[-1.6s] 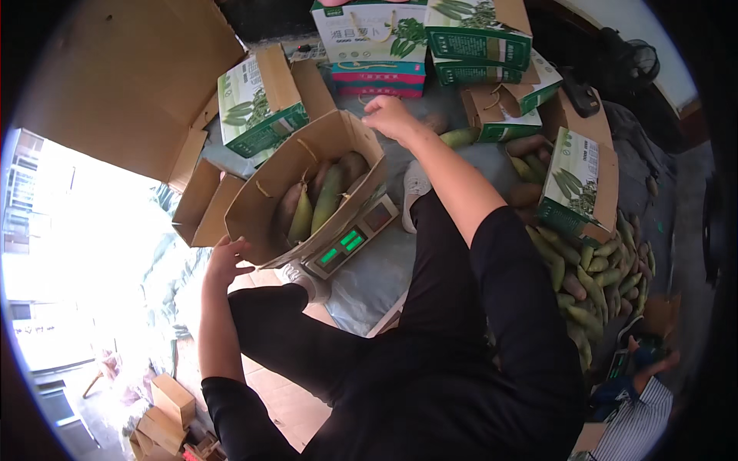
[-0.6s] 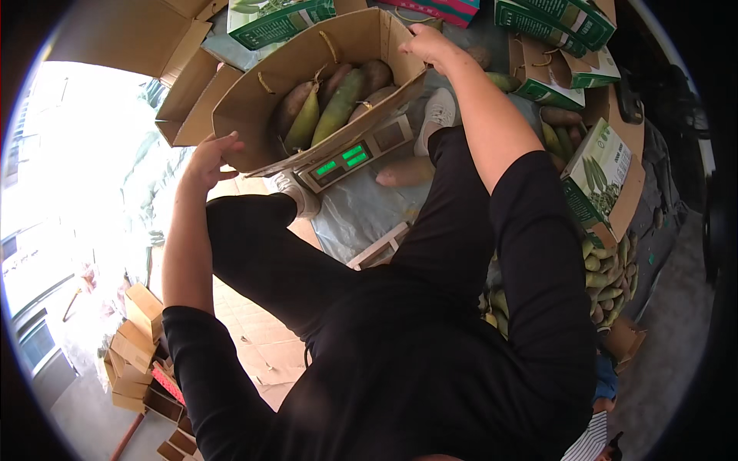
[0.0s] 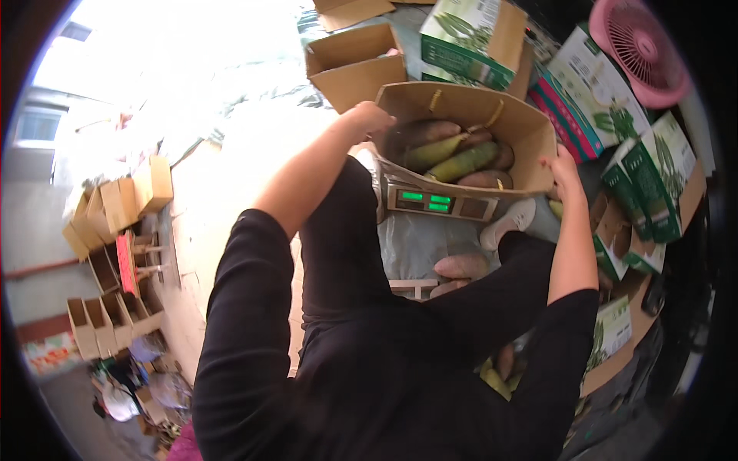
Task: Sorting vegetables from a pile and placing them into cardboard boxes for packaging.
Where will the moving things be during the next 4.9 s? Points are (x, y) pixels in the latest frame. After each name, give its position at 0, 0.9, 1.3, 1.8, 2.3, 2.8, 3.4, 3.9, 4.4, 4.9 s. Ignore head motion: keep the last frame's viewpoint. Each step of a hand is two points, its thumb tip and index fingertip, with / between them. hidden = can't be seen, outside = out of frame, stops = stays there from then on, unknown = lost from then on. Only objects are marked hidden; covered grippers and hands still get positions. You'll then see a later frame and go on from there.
open cardboard gift box with rope handles: (464, 141) (442, 124) (361, 116) (261, 243) (267, 262) (278, 255) hidden hidden hidden hidden
left hand: (395, 122)/(386, 124) (353, 93)/(349, 100) (268, 117)/(274, 124) (206, 253)/(210, 254) (214, 251)/(210, 245) (309, 190)/(306, 175) (301, 242)/(304, 230) unknown
right hand: (542, 159)/(541, 144) (535, 137)/(540, 123) (452, 102)/(462, 85) (293, 230)/(307, 206) (295, 198)/(292, 189) (493, 150)/(495, 137) (502, 164)/(503, 152) (487, 171)/(486, 158) (486, 176)/(485, 161) (492, 178)/(494, 163)

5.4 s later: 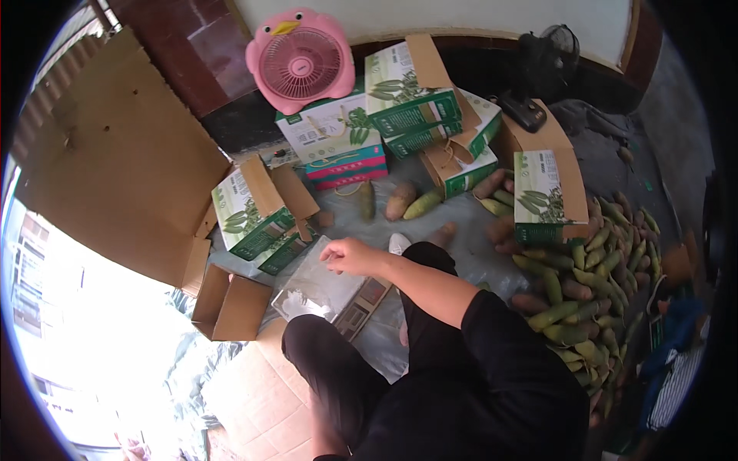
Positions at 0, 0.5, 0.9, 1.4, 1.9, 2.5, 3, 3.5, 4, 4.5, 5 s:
green and white cardboard gift box: (550, 194) (550, 194) (550, 194) (550, 194) (550, 194) (550, 194) (550, 194) (550, 196) (550, 204) (534, 217) (491, 119)
reddish-brown radish: (412, 318) (412, 318) (412, 318) (412, 318) (414, 313) (426, 310) (474, 302) (524, 301) stops
right hand: (329, 268)/(323, 262) (372, 209)/(364, 206) (442, 289)/(438, 282) (421, 309)/(420, 299) (417, 312)/(411, 302) (408, 326)/(407, 323) (470, 309)/(473, 300) (572, 217)/(592, 208) (549, 211)/(547, 211) (520, 233)/(519, 228) (479, 232)/(480, 212)

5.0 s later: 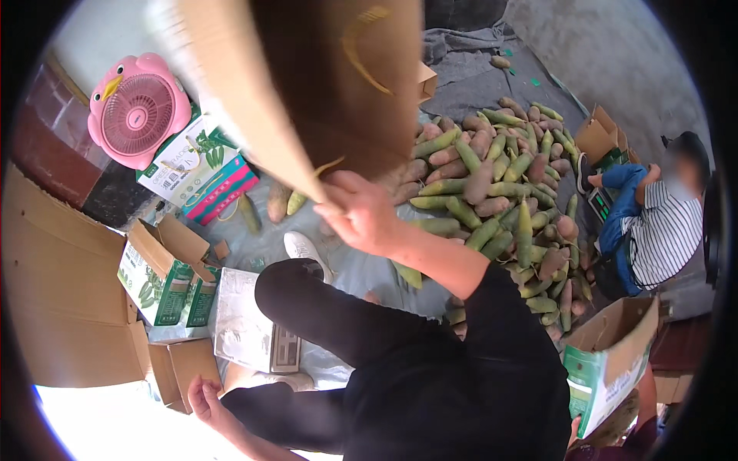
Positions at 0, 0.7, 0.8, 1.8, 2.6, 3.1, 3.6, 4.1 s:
green and white cardboard gift box: (306, 86) (180, 321) (188, 322) (221, 306) (221, 311) (219, 315) stops
reddish-brown radish: hidden hidden hidden (408, 293) (402, 291) (275, 214) (203, 316) hidden
left hand: (204, 385)/(200, 377) (217, 392)/(195, 380) (225, 386)/(208, 371) (234, 354)/(228, 344) (237, 359)/(234, 356) (240, 359)/(238, 357) (243, 359)/(240, 354) (240, 359)/(242, 360)
right hand: (324, 211)/(314, 191) (229, 296)/(233, 295) (230, 294)/(234, 293) (400, 274)/(405, 261) (399, 301)/(409, 279) (292, 239)/(279, 196) (222, 307)/(200, 302) (219, 294)/(212, 295)

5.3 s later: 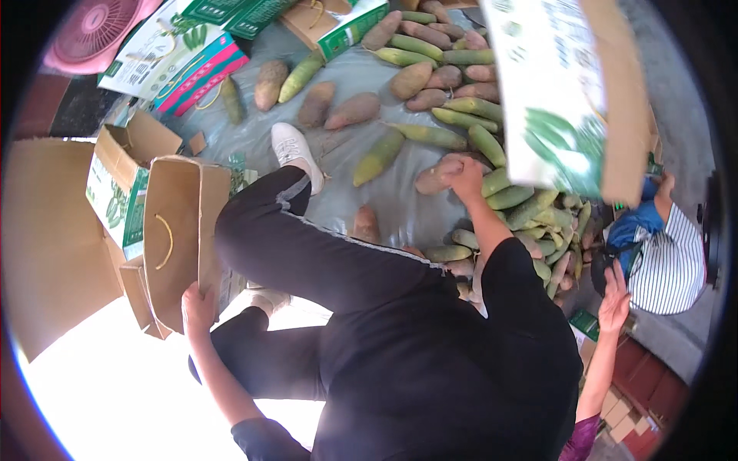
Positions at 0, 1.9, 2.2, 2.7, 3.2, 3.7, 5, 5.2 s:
reddish-brown radish: (441, 176) (204, 234) stops
green radish: (378, 157) (378, 157) (378, 157) (384, 153) (397, 158) (375, 151) hidden hidden
right hand: (447, 176)/(459, 156) (197, 178)/(193, 170) (345, 132)/(344, 125) (364, 187)/(357, 181) (380, 188)/(376, 184) (379, 157)/(372, 143) (178, 210)/(172, 205) (257, 163)/(251, 157)

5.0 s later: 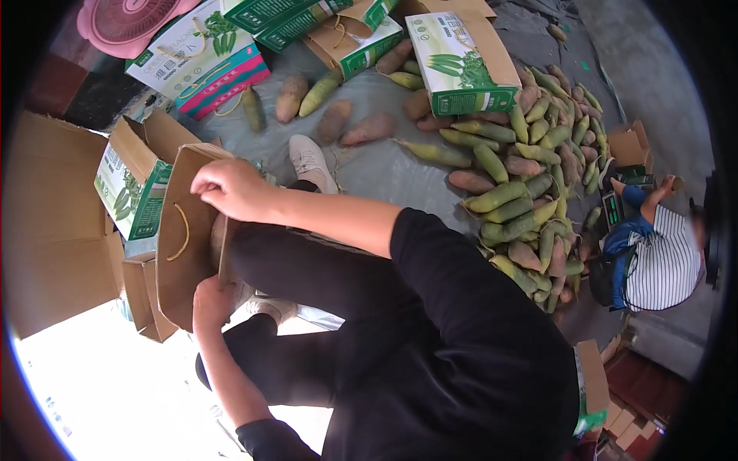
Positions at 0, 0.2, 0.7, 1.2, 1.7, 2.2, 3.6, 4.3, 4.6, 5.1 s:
green radish: (496, 197) (496, 197) (496, 197) (505, 194) (507, 197) (459, 173) (215, 206) stops
green radish: (490, 163) (490, 163) (490, 163) (490, 163) (490, 163) (490, 163) (490, 163) (491, 169) (493, 174) (487, 183)
right hand: (208, 194)/(201, 188) (288, 161)/(282, 155) (440, 211)/(440, 207) (474, 210)/(471, 206) (478, 211)/(474, 209) (454, 182)/(455, 163) (401, 170)/(398, 157) (481, 176)/(483, 156) (477, 176)/(480, 160) (474, 184)/(472, 170)

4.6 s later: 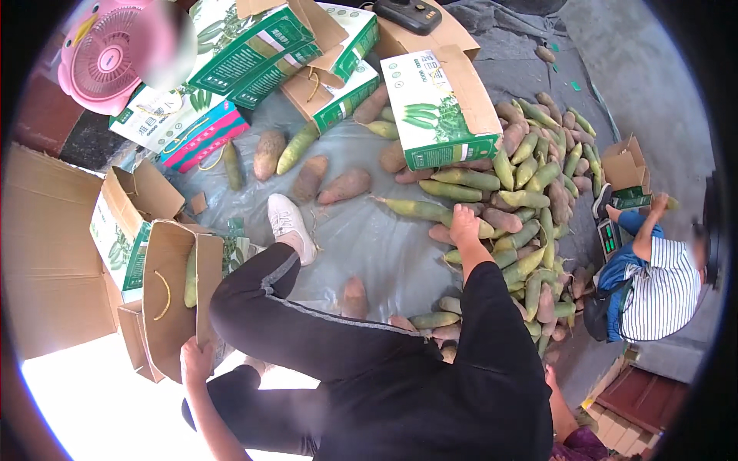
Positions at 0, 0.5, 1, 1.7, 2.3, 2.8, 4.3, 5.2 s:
green radish: (470, 225) (463, 236) (244, 235) (192, 298) hidden hidden hidden hidden
green radish: hidden hidden hidden (455, 258) (455, 258) (450, 257) (175, 304) hidden
left hand: (209, 344)/(206, 343) (211, 343)/(207, 346) (212, 345)/(208, 341) (209, 348)/(207, 344) (207, 344)/(200, 335) (207, 343)/(200, 333) (207, 357)/(206, 359) (205, 345)/(201, 338)
right hand: (454, 226)/(457, 209) (451, 237)/(448, 222) (261, 249)/(238, 212) (203, 295)/(193, 283) (446, 253)/(444, 245) (468, 260)/(468, 247) (194, 255)/(170, 240) (405, 283)/(400, 275)

